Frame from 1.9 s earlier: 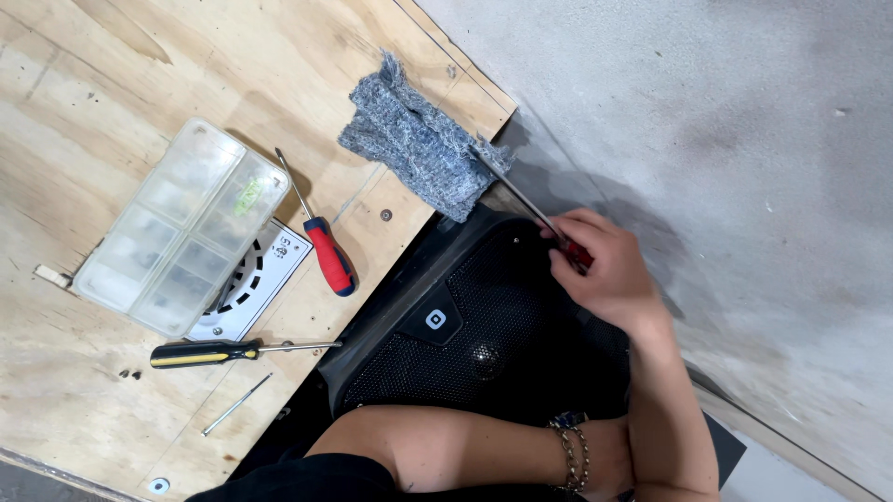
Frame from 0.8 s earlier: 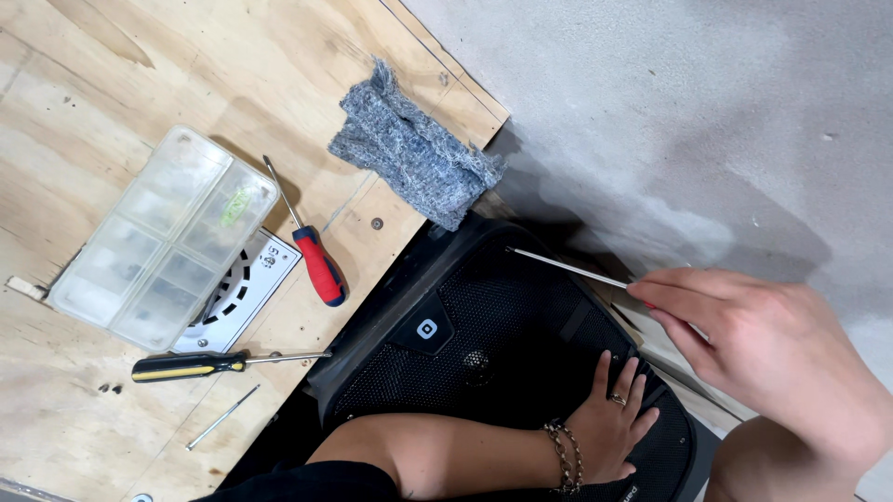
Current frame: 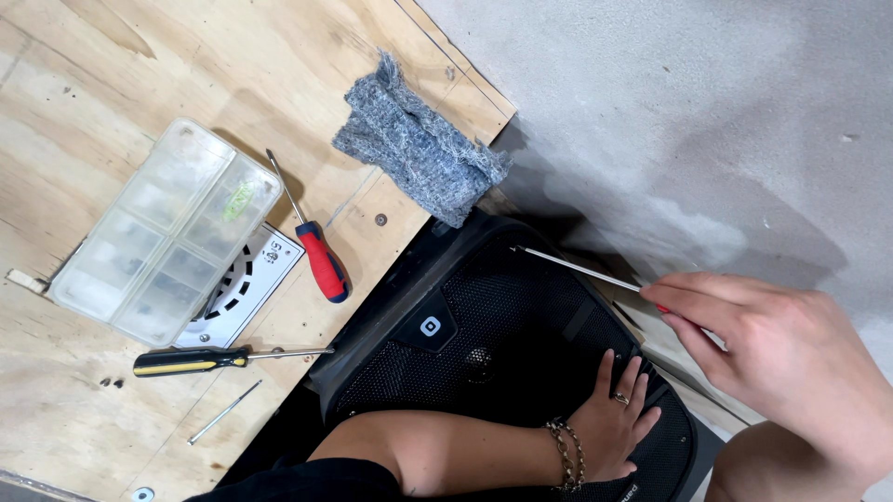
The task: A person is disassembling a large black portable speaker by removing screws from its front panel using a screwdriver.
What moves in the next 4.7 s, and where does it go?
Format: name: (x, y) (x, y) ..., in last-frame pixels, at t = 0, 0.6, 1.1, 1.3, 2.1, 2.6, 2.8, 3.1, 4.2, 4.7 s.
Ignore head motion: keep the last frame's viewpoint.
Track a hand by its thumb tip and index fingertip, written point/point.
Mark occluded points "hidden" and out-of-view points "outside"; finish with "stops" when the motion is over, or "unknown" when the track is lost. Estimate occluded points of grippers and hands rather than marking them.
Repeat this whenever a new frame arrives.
long screwdriver with translucent red handle: (632, 287) (632, 290) (616, 313) (615, 313) (621, 319) (627, 319) (632, 325) (634, 320) (610, 325) (598, 334)
left hand: (637, 474)/(661, 412) (637, 474)/(661, 412) (639, 471)/(663, 410) (627, 461)/(649, 403) (508, 310)/(523, 257) (512, 320)/(524, 251) (511, 320)/(523, 251) (511, 320)/(525, 249) (509, 321)/(524, 248) (512, 316)/(524, 242)
right hand: (673, 314)/(652, 294) (671, 317)/(648, 298) (650, 357)/(633, 328) (653, 356)/(631, 331) (643, 353)/(623, 334) (652, 350)/(636, 329) (661, 359)/(642, 337) (660, 352)/(642, 332) (644, 359)/(612, 328) (640, 371)/(604, 337)

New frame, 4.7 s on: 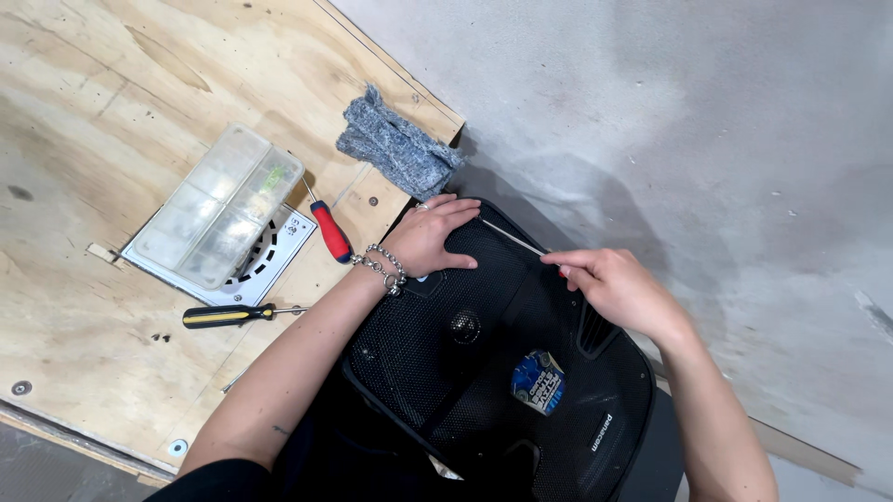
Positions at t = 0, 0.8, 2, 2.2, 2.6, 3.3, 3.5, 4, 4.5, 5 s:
long screwdriver with translucent red handle: (537, 252) (561, 250) (568, 229) (576, 229) (562, 230) (563, 231) (563, 232) (598, 238) (644, 258) (651, 261)
left hand: (477, 266)/(480, 213) (460, 228)/(480, 188) (461, 227)/(487, 191) (461, 227)/(486, 189) (462, 227)/(486, 190) (462, 227)/(486, 190) (462, 227)/(486, 190) (460, 227)/(484, 208) (483, 225)/(469, 224) (488, 208)/(475, 213)
right hand: (569, 270)/(543, 257) (567, 260)/(568, 254) (580, 234)/(591, 233) (588, 236)/(599, 235) (573, 234)/(584, 233) (574, 238)/(586, 237) (576, 239)/(587, 238) (612, 244)/(619, 247) (661, 261)/(668, 266) (667, 261)/(674, 267)

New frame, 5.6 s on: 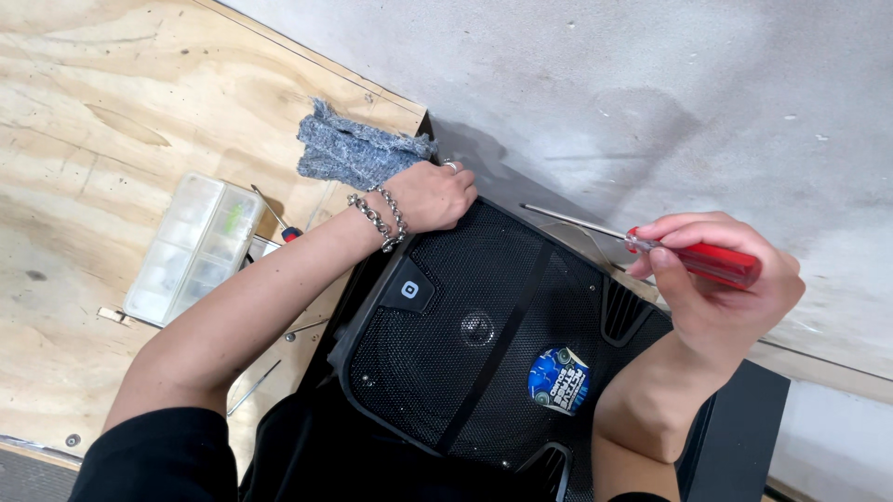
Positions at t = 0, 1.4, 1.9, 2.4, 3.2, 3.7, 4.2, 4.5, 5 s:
long screwdriver with translucent red handle: (631, 240) (551, 214) (546, 214) (530, 209) (510, 184) (499, 204) (490, 192) (481, 200) (476, 191)
small metal screw: hidden (467, 215) (467, 215) (461, 215) (469, 209) (466, 215) (428, 214) (427, 206) (417, 204)
left hand: (456, 199)/(454, 200) (462, 214)/(459, 213) (462, 213)/(459, 213) (460, 211)/(457, 211) (476, 213)/(484, 207) (477, 217)/(486, 192) (435, 229)/(435, 185) (432, 225)/(440, 185) (434, 225)/(444, 188)
right hand: (651, 240)/(664, 244) (560, 210)/(571, 208) (554, 209)/(562, 205) (535, 196)/(543, 190) (515, 176)/(522, 143) (531, 194)/(510, 165) (506, 186)/(520, 176) (506, 206)/(511, 202) (505, 196)/(510, 193)

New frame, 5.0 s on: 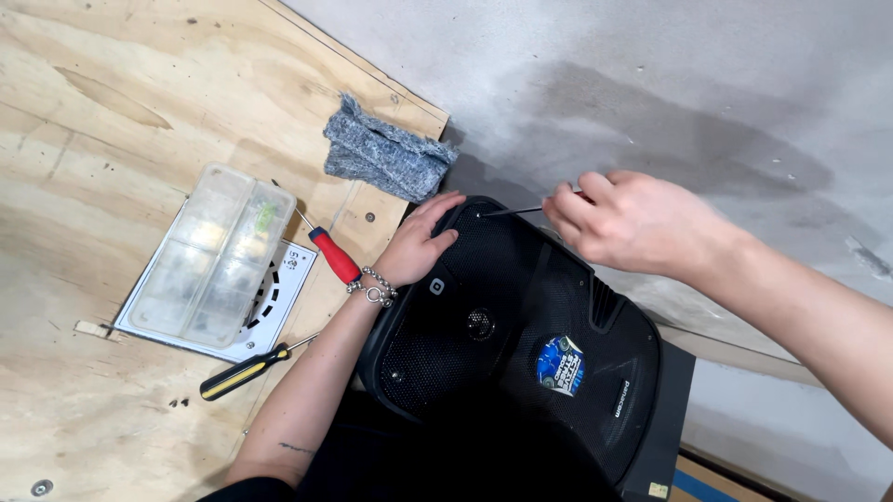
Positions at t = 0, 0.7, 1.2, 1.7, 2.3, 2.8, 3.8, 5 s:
long screwdriver with translucent red handle: (540, 208) (534, 217) (521, 224) (537, 215) (528, 209) (524, 218) (542, 197) (517, 219)
small metal screw: (479, 216) (502, 220) (506, 224) (505, 222) (504, 217) (511, 219) (493, 220) (497, 224)
left hand: (457, 233)/(466, 197) (454, 232)/(459, 194) (459, 241)/(476, 229) stops
right hand: (570, 215)/(574, 212) (571, 225)/(572, 229) (556, 214)/(564, 227) (568, 216)/(567, 223) (574, 219)/(579, 229) (553, 208)/(567, 222) (571, 202)/(581, 212) (554, 217)/(561, 218)

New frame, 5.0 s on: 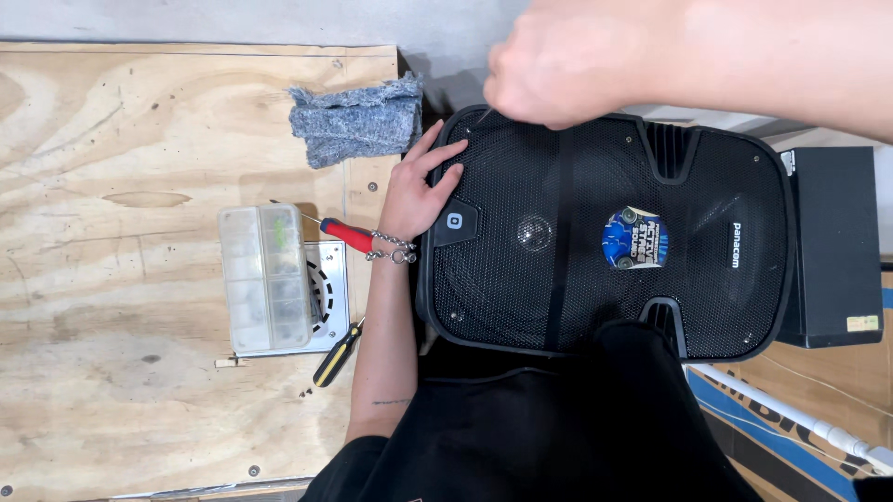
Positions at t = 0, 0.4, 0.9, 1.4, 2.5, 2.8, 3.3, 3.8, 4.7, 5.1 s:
long screwdriver with translucent red handle: (487, 113) (481, 110) (484, 113) (512, 96) (512, 87) (485, 119) (506, 99) (490, 108) (522, 108) (503, 311)
right hand: (525, 88)/(534, 84) (505, 80)/(520, 81) (520, 77)/(525, 80) (523, 125)/(526, 71) (498, 65)/(532, 80) (527, 69)/(534, 85) (533, 82)/(552, 90) (477, 97)/(523, 76) (611, 92)/(597, 105) (559, 329)/(571, 318)

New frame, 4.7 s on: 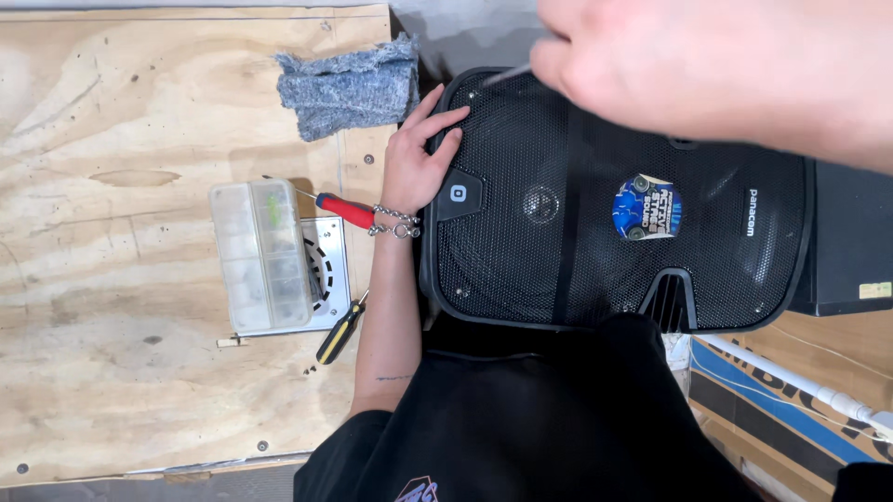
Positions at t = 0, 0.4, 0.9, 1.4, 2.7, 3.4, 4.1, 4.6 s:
long screwdriver with translucent red handle: (522, 70) (504, 289) (499, 298) (498, 295) hidden (460, 306) (477, 250) (492, 199)
right hand: (620, 49)/(604, 64) (563, 306)/(575, 295) (559, 294)/(551, 296) (553, 294)/(549, 296) (505, 322)/(523, 331) (543, 280)/(535, 306) (512, 302)/(517, 309) (503, 179)/(553, 182)

